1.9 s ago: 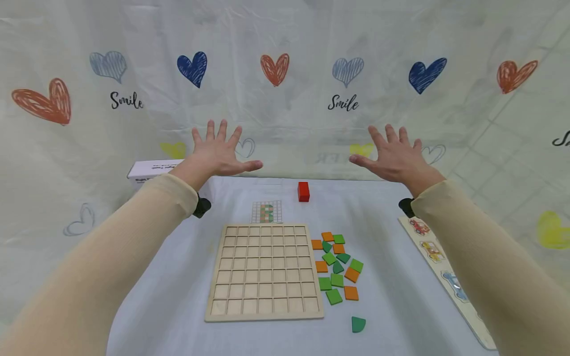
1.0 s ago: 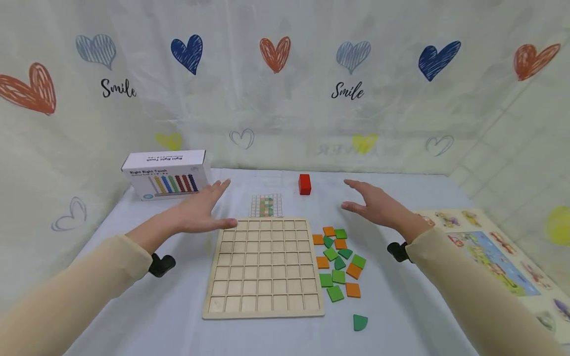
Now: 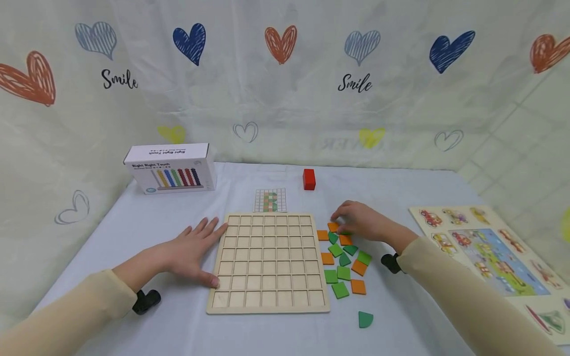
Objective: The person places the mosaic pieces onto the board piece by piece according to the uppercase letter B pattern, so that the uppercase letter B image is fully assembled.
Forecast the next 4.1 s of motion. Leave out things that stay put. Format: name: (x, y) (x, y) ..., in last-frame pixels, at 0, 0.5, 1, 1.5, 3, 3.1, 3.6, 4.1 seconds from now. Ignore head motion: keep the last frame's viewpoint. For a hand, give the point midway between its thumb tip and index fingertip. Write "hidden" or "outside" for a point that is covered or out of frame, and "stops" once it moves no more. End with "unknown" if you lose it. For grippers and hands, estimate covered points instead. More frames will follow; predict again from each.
orange square tile: (333, 226) (332, 224) (304, 213) (267, 225) (256, 231) stops
right hand: (342, 227) (342, 226) (314, 217) (276, 228) (264, 234) (264, 234) (269, 227) (314, 216)

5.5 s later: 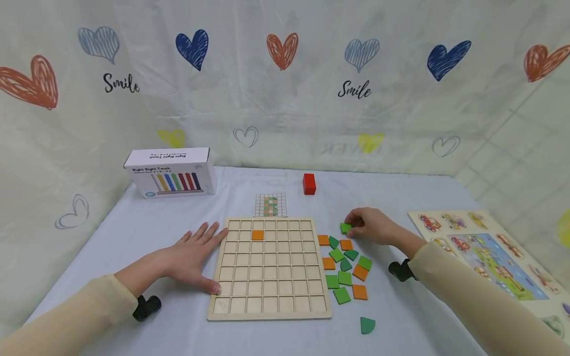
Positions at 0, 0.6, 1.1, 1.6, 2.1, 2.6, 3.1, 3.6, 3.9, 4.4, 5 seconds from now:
light green square tile: (346, 227) (301, 225) (275, 231) (270, 234) stops
right hand: (353, 230) (309, 227) (282, 235) (276, 239) (277, 238) (277, 238) (288, 230) (336, 223) (340, 239) stops

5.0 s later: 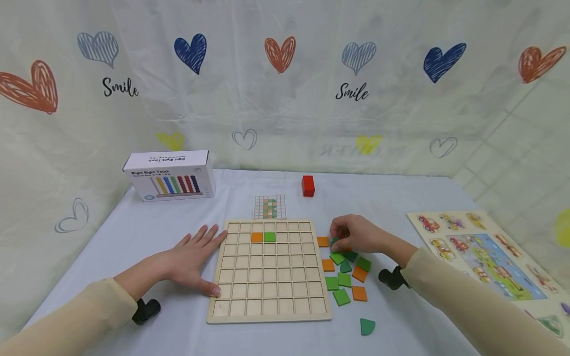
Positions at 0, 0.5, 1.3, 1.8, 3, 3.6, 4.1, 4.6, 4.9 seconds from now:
dark green quarter-circle tile: (333, 242) (316, 226) (282, 234) stops
orange square tile: (322, 241) (322, 241) (322, 241) (322, 241) (322, 241) (322, 241) (322, 240) (317, 231) (299, 239)
right hand: (340, 244) (317, 231) (287, 234) (286, 235) (296, 232) (333, 239) (331, 243) (327, 234) (309, 241)

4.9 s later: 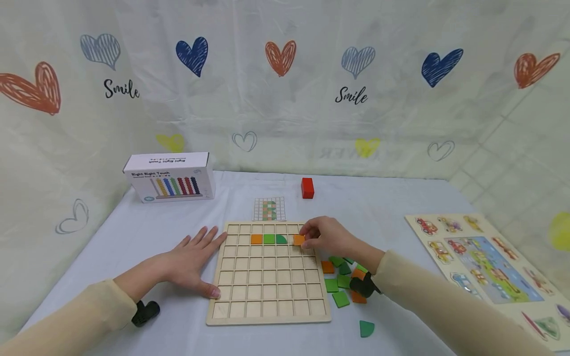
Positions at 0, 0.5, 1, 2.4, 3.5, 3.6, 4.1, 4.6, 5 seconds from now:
orange square tile: (298, 240) (284, 247) stops
dark green quarter-circle tile: (349, 258) (349, 258) (349, 258) (349, 258) (349, 258) (349, 258) (348, 256) (347, 254) (318, 252)
right hand: (308, 242) (293, 249) (292, 251) (294, 249) (355, 259) (355, 260) (354, 262) (353, 259) (326, 254)

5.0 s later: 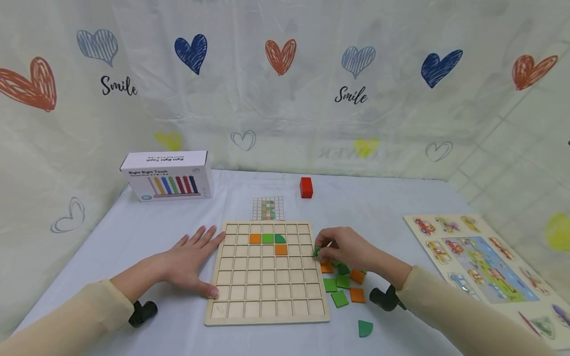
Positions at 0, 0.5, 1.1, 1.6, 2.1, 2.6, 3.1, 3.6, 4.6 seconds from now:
dark green quarter-circle tile: (317, 252) (303, 242) (296, 242) (297, 240) (287, 255) (280, 261) stops
right hand: (325, 254) (307, 244) (302, 242) (300, 243) (294, 251) (288, 259) (288, 261) (290, 263) (319, 243)

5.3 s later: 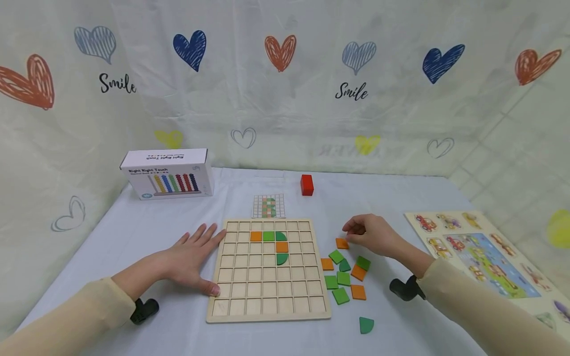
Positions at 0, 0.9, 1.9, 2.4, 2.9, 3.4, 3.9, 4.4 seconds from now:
light green square tile: (337, 256) (335, 256) (336, 246) (304, 243) (274, 257) (269, 260) stops
right hand: (352, 237) (341, 258) (344, 251) (313, 248) (284, 260) (278, 264) stops

